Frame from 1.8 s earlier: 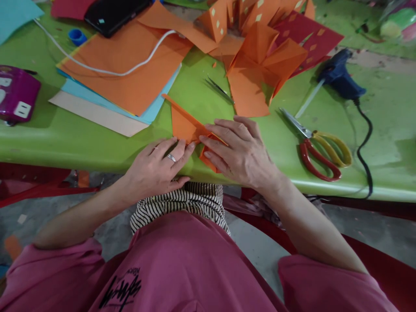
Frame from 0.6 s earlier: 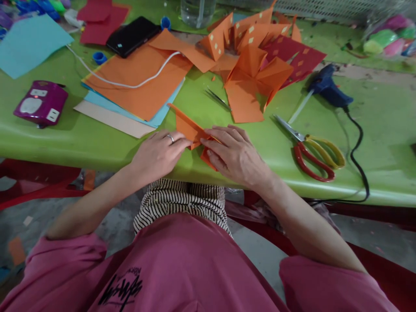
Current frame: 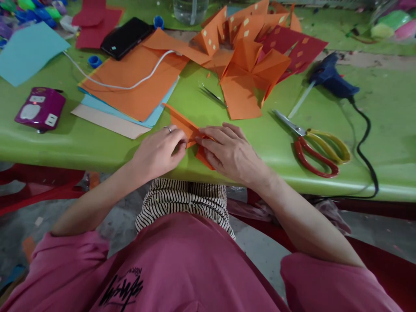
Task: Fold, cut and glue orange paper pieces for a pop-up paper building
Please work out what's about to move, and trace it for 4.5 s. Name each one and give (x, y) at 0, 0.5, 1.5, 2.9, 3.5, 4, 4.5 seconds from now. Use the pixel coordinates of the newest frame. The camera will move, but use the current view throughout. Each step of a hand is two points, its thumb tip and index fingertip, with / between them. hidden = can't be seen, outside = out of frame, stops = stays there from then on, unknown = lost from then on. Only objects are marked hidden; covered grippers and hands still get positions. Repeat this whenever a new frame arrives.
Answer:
folded orange paper piece: (192, 134) (191, 134) (192, 135) (203, 145) (204, 144) (185, 124) (209, 137)
left hand: (182, 142)/(181, 143) (187, 139)/(179, 144) (184, 146)/(188, 144) (186, 164)/(193, 143) (198, 161)/(209, 160) (163, 122)/(162, 121) (153, 103)/(141, 81)
right hand: (205, 149)/(194, 143) (204, 150)/(192, 143) (206, 150)/(192, 142) (227, 163)/(229, 145) (236, 158)/(228, 141) (233, 136)/(227, 134) (232, 132)/(237, 137)

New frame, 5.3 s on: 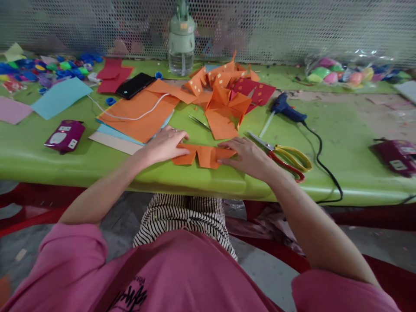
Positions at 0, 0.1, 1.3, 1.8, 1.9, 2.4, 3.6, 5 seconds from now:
folded orange paper piece: (198, 154) (200, 155) (217, 131) (211, 132) (208, 133) (199, 126) (232, 143) (202, 159)
left hand: (186, 150)/(186, 140) (187, 150)/(186, 145) (203, 149)/(203, 144) (203, 147)/(200, 147) (203, 146)/(201, 146) (200, 138)/(191, 142) (193, 136)/(201, 130) (186, 166)/(198, 159)
right hand: (217, 158)/(217, 147) (216, 155)/(217, 148) (208, 148)/(206, 152) (202, 152)/(201, 154) (202, 152)/(202, 153) (206, 148)/(204, 148) (229, 147)/(229, 139) (210, 193)/(211, 150)

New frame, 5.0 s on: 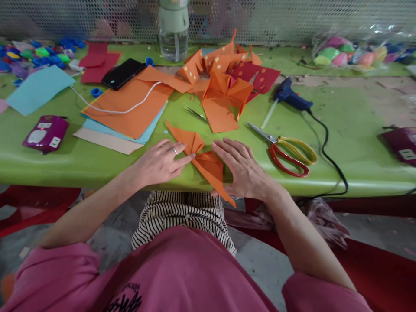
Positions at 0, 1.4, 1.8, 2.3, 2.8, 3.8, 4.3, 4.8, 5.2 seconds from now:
left hand: (182, 163)/(194, 155) (203, 179)/(200, 154) (206, 182)/(201, 154) (196, 180)/(194, 156) (204, 174)/(199, 150) (199, 150)/(193, 156) (193, 154)/(194, 147) (193, 153)/(195, 147) (192, 149)/(198, 145)
right hand: (208, 191)/(208, 145) (212, 174)/(205, 155) (209, 175)/(204, 155) (212, 180)/(205, 152) (213, 158)/(205, 151) (215, 166)/(204, 155) stops

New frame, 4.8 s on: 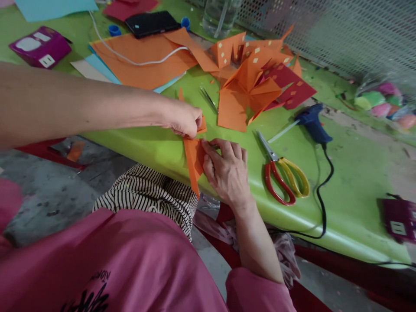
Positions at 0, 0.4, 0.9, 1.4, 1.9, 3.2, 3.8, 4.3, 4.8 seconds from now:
folded orange paper piece: (192, 144) (193, 144) (195, 142) (194, 130) (194, 130) (195, 120) (195, 119) (183, 136) (199, 103)
left hand: (190, 134)/(195, 130) (190, 129)/(198, 129) (180, 163)/(190, 157) (184, 163)/(196, 147) (180, 161)/(189, 154) (184, 135)/(176, 139) (179, 154)/(187, 137) (173, 157)/(180, 157) (232, 75)/(226, 83)
right hand: (205, 155)/(201, 141) (207, 154)/(201, 139) (215, 174)/(207, 158) (195, 165)/(190, 155) (196, 164)/(186, 157) (203, 146)/(203, 149) (200, 154)/(196, 141) (193, 166)/(190, 162) (275, 86)/(239, 108)

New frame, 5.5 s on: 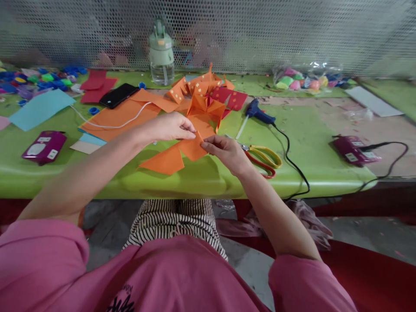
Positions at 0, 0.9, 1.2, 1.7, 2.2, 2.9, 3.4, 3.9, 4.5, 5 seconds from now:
folded orange paper piece: (181, 150) (182, 157) (181, 157) (181, 161) (182, 163) (176, 163) (175, 157) (181, 150) (195, 138) (181, 147)
left hand: (192, 136)/(192, 137) (194, 137)/(195, 139) (194, 137)/(194, 139) (193, 141)/(195, 143) (196, 144)/(194, 146) (192, 146)/(189, 147) (194, 142)/(190, 145) (190, 146)/(189, 147) (179, 135)/(182, 127) (162, 144)/(167, 139)
right hand: (199, 143)/(201, 147) (199, 149)/(199, 143) (198, 149)/(198, 144) (196, 146)/(200, 153) (198, 145)/(200, 152) (200, 144)/(203, 159) (194, 152)/(200, 157) (200, 139)/(202, 145) (215, 132)/(214, 137) (206, 158)/(197, 155)

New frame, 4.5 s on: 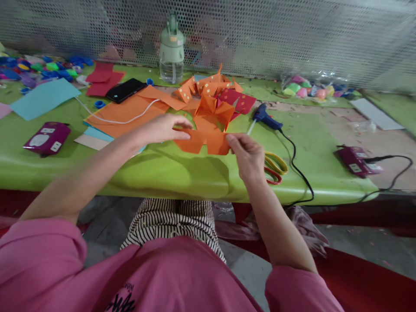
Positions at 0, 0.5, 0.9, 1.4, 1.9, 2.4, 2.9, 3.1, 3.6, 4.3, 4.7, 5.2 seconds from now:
folded orange paper piece: (204, 140) (189, 148) (196, 150) (198, 153) (196, 156) (192, 159) (196, 157) (196, 156) (194, 158) (209, 155) (209, 150) (207, 151)
left hand: (188, 135)/(191, 127) (169, 143)/(174, 138) (173, 158)/(174, 159) (186, 173)/(190, 169) (179, 184)/(192, 181) (202, 185)/(199, 182) (197, 168)/(197, 161) (197, 167)/(197, 164) (186, 182)/(194, 171) (195, 135)/(195, 137) (191, 137)/(190, 138) (191, 137)/(189, 142)
right hand: (227, 135)/(224, 140) (214, 160)/(205, 157) (221, 152)/(208, 149) (204, 163)/(198, 154) (197, 178)/(196, 163) (196, 186)/(195, 171) (199, 179)/(197, 177) (199, 177)/(198, 177) (195, 183)/(195, 174) (200, 135)/(203, 138) (188, 132)/(195, 138) (191, 136)/(196, 136)

